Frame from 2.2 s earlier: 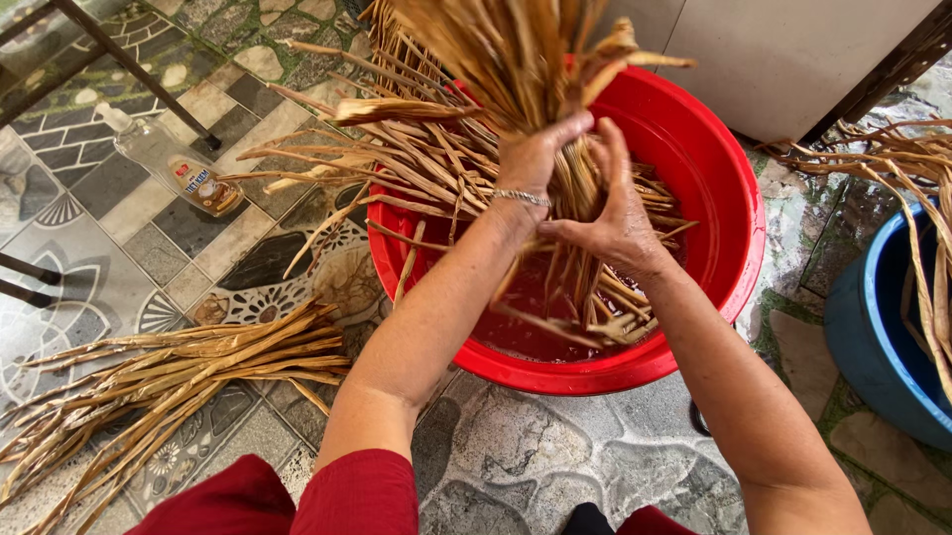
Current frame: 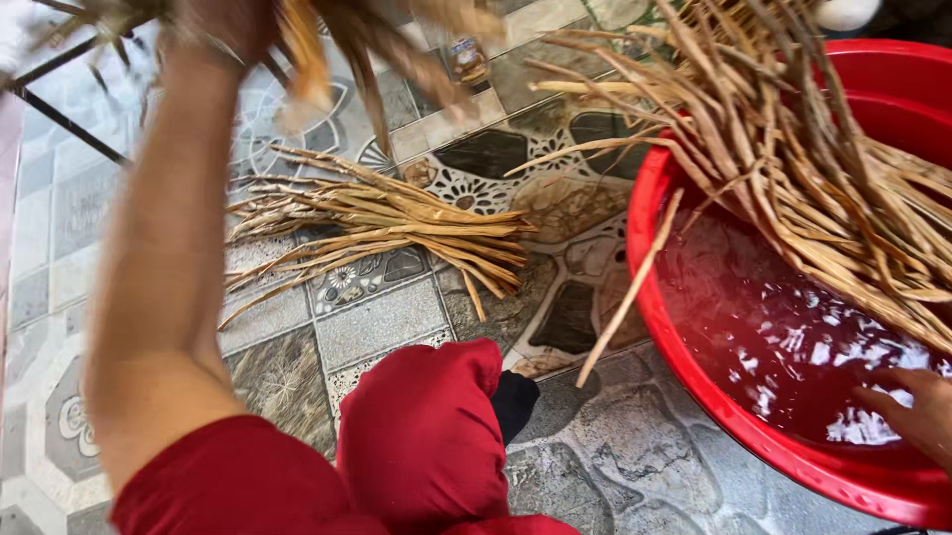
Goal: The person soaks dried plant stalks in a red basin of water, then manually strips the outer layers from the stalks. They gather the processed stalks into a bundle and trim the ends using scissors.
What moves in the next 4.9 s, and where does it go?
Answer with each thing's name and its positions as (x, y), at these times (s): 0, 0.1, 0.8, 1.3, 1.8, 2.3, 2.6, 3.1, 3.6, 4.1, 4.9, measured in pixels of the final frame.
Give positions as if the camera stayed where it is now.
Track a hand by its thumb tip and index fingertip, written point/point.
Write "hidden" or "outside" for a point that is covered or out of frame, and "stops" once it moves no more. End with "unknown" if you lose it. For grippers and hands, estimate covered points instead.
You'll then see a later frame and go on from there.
thick bundle of dried stalks: (283, 27) (326, 92) (391, 199) (465, 225) stops
thin bunch of tan stalks: (632, 285) (632, 285) (632, 285) (628, 281) (853, 124) (856, 136) (790, 246) (794, 297) (795, 321) (821, 314) (845, 333)
left hand: (278, 22)/(281, 21) (342, 89)/(345, 93) (419, 243)/(453, 198) (620, 262)/(645, 264) outside outside (734, 162)/(700, 183) (754, 282)/(786, 267) (762, 314)/(749, 325) (783, 295)/(788, 289) (823, 340)/(841, 318)
right hand: (846, 385)/(861, 369) (847, 378)/(861, 365) (852, 385)/(864, 373) (814, 394)/(829, 374) (788, 346)/(825, 289) (770, 297)/(747, 284) (864, 337)/(861, 324) (811, 336)/(795, 317) (833, 330)/(831, 322) (841, 338)/(843, 335) (852, 328)/(859, 341)

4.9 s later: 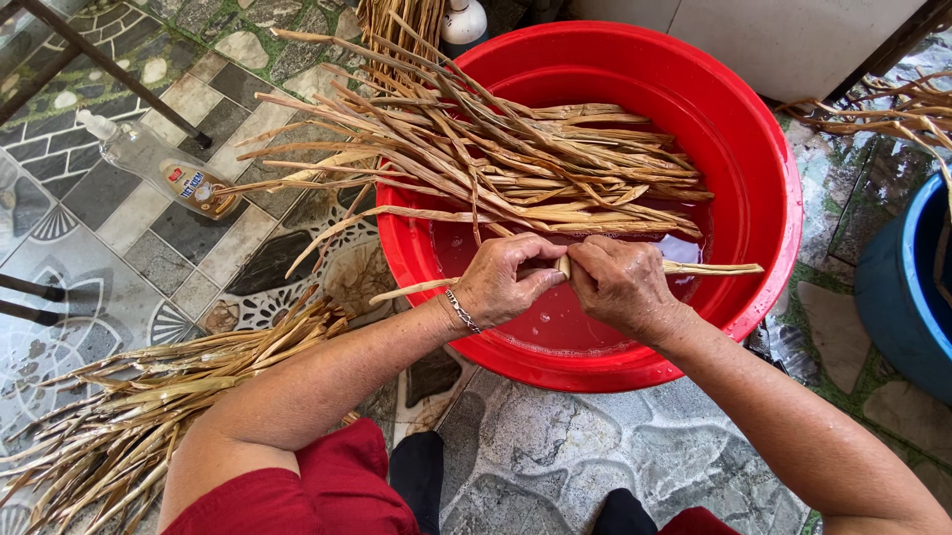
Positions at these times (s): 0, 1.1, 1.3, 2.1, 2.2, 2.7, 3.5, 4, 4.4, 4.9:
thin bunch of tan stalks: (565, 266) (558, 235) (556, 235) (550, 242) (550, 243) (569, 270) (564, 265) (527, 275) (515, 321) (535, 278)
left hand: (562, 277)/(565, 252) (522, 234)/(530, 197) (521, 237)/(529, 217) (526, 241)/(521, 220) (526, 235)/(534, 223) (557, 287)/(554, 257) (555, 270)/(555, 263) (484, 275)/(486, 275) (501, 260)/(509, 252) (563, 248)/(561, 250)
right hand: (572, 257)/(581, 264) (609, 249)/(603, 247) (603, 256)/(592, 243) (581, 265)/(579, 251) (579, 266)/(578, 254) (590, 259)/(588, 259) (578, 263)/(576, 265) (576, 285)/(578, 292) (579, 314)/(575, 307) (584, 275)/(586, 268)

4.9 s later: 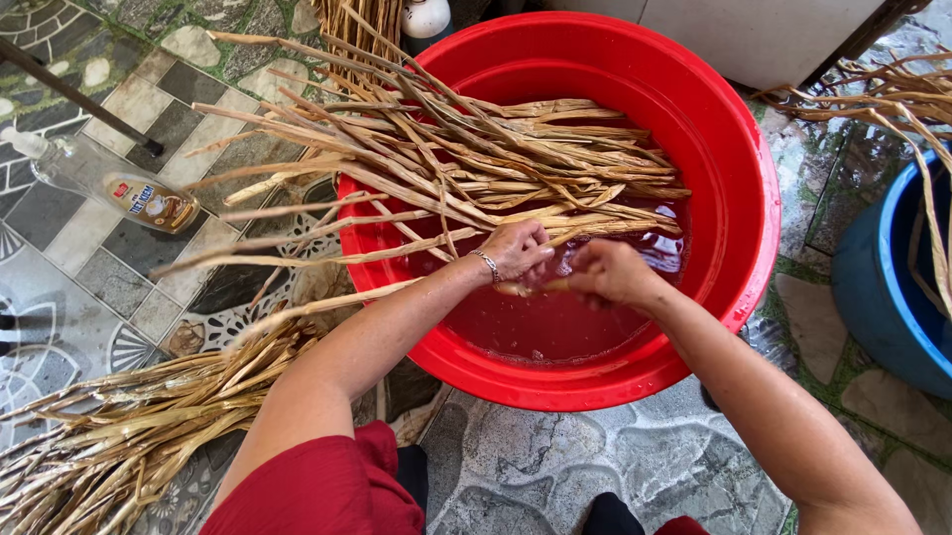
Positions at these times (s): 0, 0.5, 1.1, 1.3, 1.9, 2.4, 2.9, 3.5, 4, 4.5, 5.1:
thin bunch of tan stalks: (521, 287) (558, 281) (589, 262) (590, 275) (589, 311) (597, 337) (607, 281) (599, 274) (591, 277) (596, 273) (607, 270)
left hand: (549, 253)/(547, 254) (575, 244)/(580, 255) (565, 251)/(568, 240) (580, 276)/(583, 277) (546, 272)/(556, 261) (598, 225)/(607, 242) (592, 253)/(589, 226) (569, 240)/(575, 224) (564, 258)/(565, 269) (583, 243)/(582, 225) (598, 272)/(593, 256)
right hand: (571, 283)/(573, 275) (612, 226)/(600, 226) (688, 193)/(670, 190) (665, 204)/(650, 208) (672, 222)/(662, 224) (685, 208)/(684, 208) (699, 201)/(697, 209) (643, 241)/(631, 225) (638, 256)/(639, 244) (628, 264)/(620, 267) (621, 263)/(623, 259)

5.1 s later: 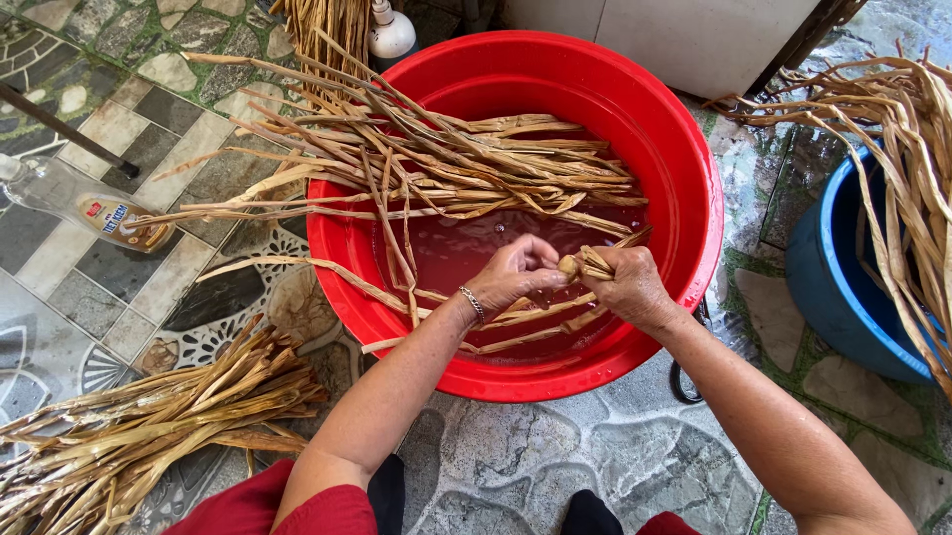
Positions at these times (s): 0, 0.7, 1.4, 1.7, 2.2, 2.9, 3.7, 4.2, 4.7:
thin bunch of tan stalks: (565, 273) (560, 273) (562, 268) (550, 265) (556, 270) (554, 270) (558, 275) (567, 254) (553, 263)
left hand: (557, 276)/(553, 261) (552, 262)/(552, 261) (526, 261)/(542, 228) (525, 256)/(528, 220) (539, 269)/(539, 276) (541, 263)/(541, 265) (548, 266)/(543, 263) (522, 242)/(517, 230) (522, 237)/(525, 222)
right hand: (577, 265)/(580, 262) (569, 266)/(576, 273) (611, 211)/(594, 187) (578, 260)/(588, 275) (594, 256)/(584, 246) (571, 264)/(574, 271) (565, 273)/(560, 269) (637, 209)/(624, 197) (577, 262)/(577, 271)

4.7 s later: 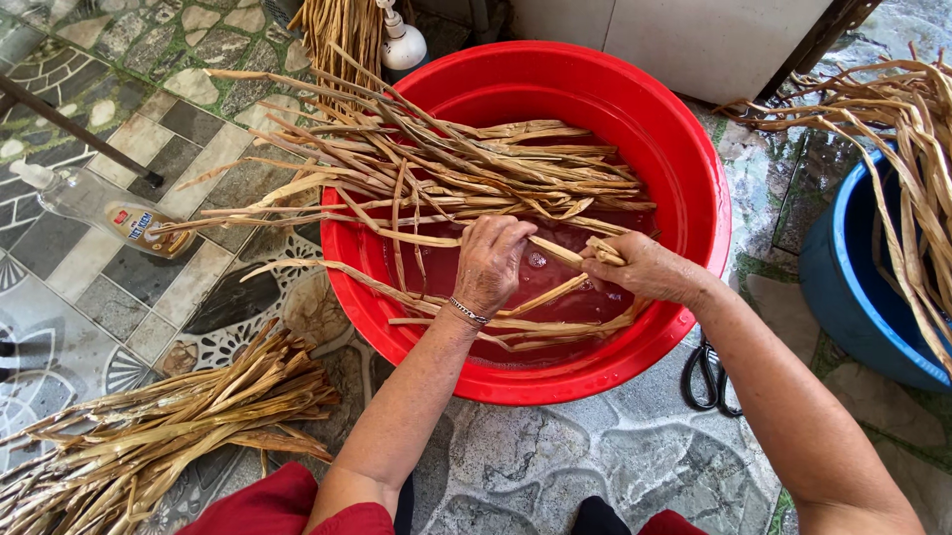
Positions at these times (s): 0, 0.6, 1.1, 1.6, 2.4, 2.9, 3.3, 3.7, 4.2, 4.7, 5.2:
thin bunch of tan stalks: (558, 267) (557, 264) (568, 272) (564, 268) (591, 279) (559, 266) (559, 266) (564, 269) (561, 269) (565, 275) (564, 277)
left hand: (526, 242)/(529, 228) (536, 249)/(532, 235) (559, 279)/(553, 267) (547, 264)/(557, 255) (553, 277)/(560, 271) (530, 269)/(528, 244) (522, 258)/(528, 239) (540, 271)/(540, 283) (535, 260)/(533, 255) (548, 273)/(553, 262) (559, 277)/(561, 264)
right hand: (581, 266)/(582, 276) (573, 259)/(567, 251) (572, 262)/(566, 259) (568, 267)/(568, 264) (633, 216)/(627, 206) (595, 257)/(593, 250) (589, 273)/(586, 263) (594, 267)/(589, 261) (576, 267)/(577, 269) (576, 275)/(579, 274) (570, 279)/(570, 277)

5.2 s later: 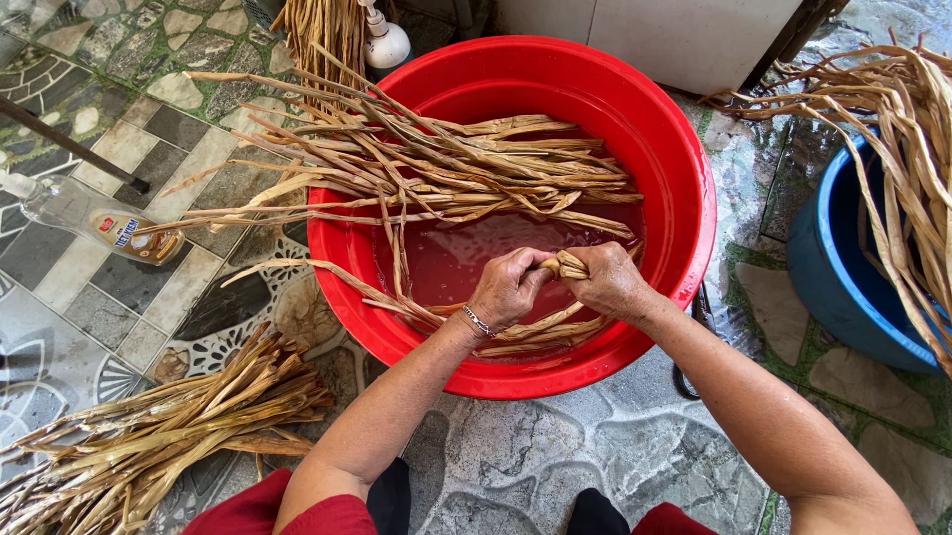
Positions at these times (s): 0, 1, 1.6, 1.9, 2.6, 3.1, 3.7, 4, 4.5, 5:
thin bunch of tan stalks: (556, 269) (604, 306) (619, 293) (604, 306) (610, 284) (574, 306) (575, 311) (571, 314) (582, 315) (583, 320)
loose bundle of long dried stalks: (427, 162) (427, 162) (427, 162) (427, 162) (427, 162) (427, 162) (439, 184) (438, 216) (484, 234) (533, 235)
left hand: (552, 269)/(553, 256) (540, 322)/(550, 279) (612, 257)/(598, 271) (599, 234)/(599, 239) (620, 323)/(612, 288) (479, 351)/(477, 318) (491, 186)/(464, 143) (452, 279)/(465, 190) (499, 214)/(500, 219) (561, 272)/(544, 214)
right hand: (563, 271)/(563, 270) (660, 195)/(636, 230) (689, 186)/(660, 213) (651, 209)/(657, 197) (701, 153)/(670, 175) (677, 177)/(671, 203) (663, 210)/(657, 230) (659, 207)/(653, 225) stops

